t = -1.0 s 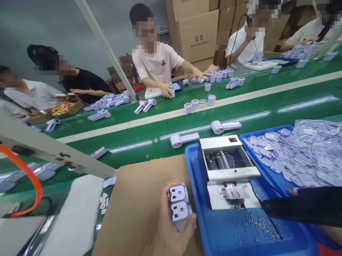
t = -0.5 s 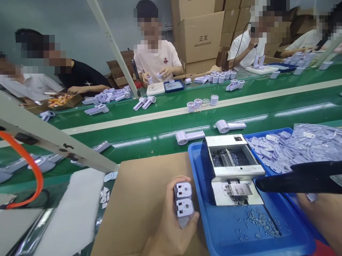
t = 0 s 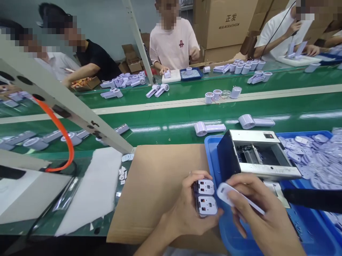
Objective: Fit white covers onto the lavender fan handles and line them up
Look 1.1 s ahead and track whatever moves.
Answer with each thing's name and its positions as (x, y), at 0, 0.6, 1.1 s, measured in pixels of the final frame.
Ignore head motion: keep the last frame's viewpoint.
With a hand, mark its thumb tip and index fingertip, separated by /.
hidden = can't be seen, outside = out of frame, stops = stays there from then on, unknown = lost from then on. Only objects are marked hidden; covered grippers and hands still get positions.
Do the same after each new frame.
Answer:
pair of lavender fan handles: (206, 198) (214, 199) (210, 193)
white oval cover: (227, 193) (211, 189) (209, 183)
white oval cover: (253, 205) (230, 182) (234, 181)
left hand: (221, 215)/(204, 177) (223, 216)/(206, 182) (221, 208)/(209, 190)
right hand: (217, 184)/(218, 190) (204, 178)/(209, 185) (231, 178)/(226, 180)

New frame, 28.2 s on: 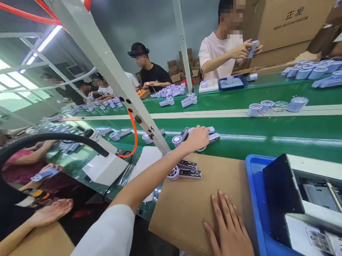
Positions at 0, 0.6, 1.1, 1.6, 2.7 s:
lavender fan handle: (204, 132) (203, 128) (214, 129) (217, 131) (222, 125)
left hand: (209, 143)/(208, 135) (208, 133)/(207, 126) (219, 138)/(217, 130) (224, 141)/(221, 133) (225, 148)/(235, 126)
right hand: (208, 222)/(214, 196) (210, 217)/(213, 196) (210, 216)/(213, 196) (214, 220)/(214, 198) (217, 221)/(216, 202)

